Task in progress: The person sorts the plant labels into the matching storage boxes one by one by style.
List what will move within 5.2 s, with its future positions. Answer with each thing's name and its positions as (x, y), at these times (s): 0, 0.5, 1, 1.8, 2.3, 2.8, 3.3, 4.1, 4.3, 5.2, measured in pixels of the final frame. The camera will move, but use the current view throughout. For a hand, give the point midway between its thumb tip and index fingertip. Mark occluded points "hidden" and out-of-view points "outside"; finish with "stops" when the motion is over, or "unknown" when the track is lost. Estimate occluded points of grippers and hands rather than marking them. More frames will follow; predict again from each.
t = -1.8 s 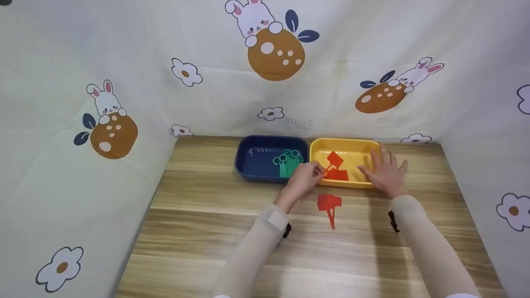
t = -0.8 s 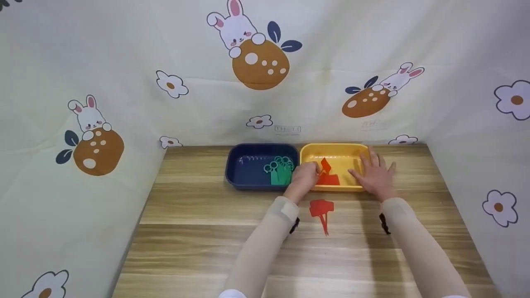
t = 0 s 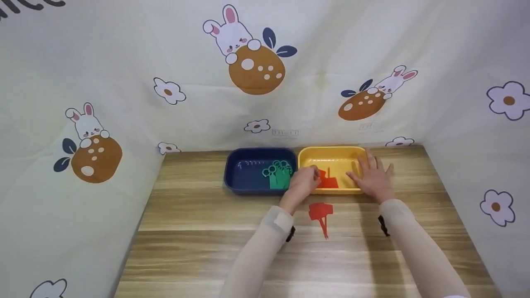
red T-shaped plant label: (320, 212) (320, 212) (320, 212) (325, 212) (325, 211) (328, 218) (324, 208) (326, 190) (325, 184) (322, 182)
red T-shaped plant label: (325, 213) (325, 213) (325, 213) (332, 215) (332, 214) (342, 232) stops
left hand: (316, 183) (321, 222) (320, 236) (316, 236) (315, 230) (307, 223) (301, 219) (302, 200) (302, 192) (311, 186)

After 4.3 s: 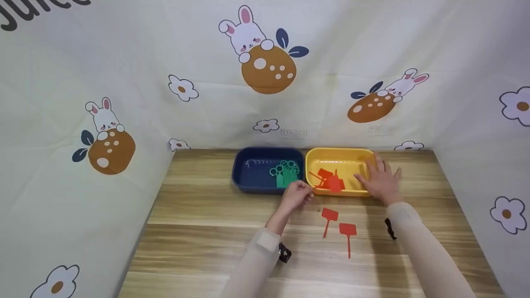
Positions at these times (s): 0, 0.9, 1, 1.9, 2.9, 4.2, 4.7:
left hand: (309, 192) (317, 186) (318, 188) (315, 192) (315, 213) (323, 233) (323, 237)

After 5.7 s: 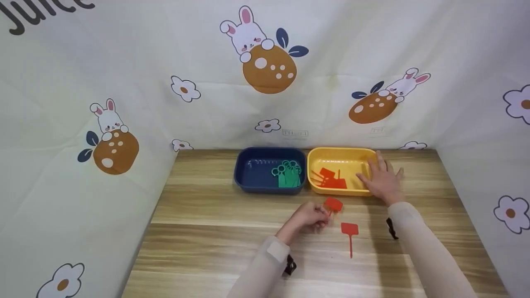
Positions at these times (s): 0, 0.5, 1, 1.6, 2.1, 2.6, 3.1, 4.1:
red T-shaped plant label: (333, 207) (337, 195) (334, 174) (334, 174) (328, 174) (327, 173) stops
left hand: (326, 222) (325, 210) (325, 189) (326, 183) (322, 182) (327, 191) (331, 192) (347, 255)

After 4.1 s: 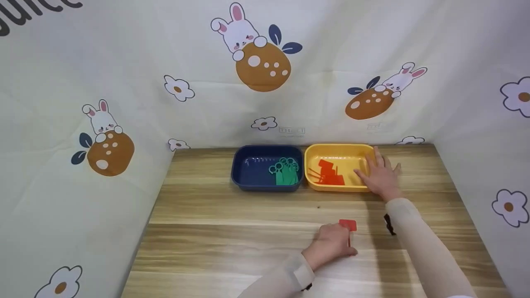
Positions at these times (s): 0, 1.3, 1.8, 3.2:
red T-shaped plant label: (349, 228) (354, 230) (355, 230) (331, 166)
left hand: (346, 252) (337, 242) (341, 248) (323, 186)

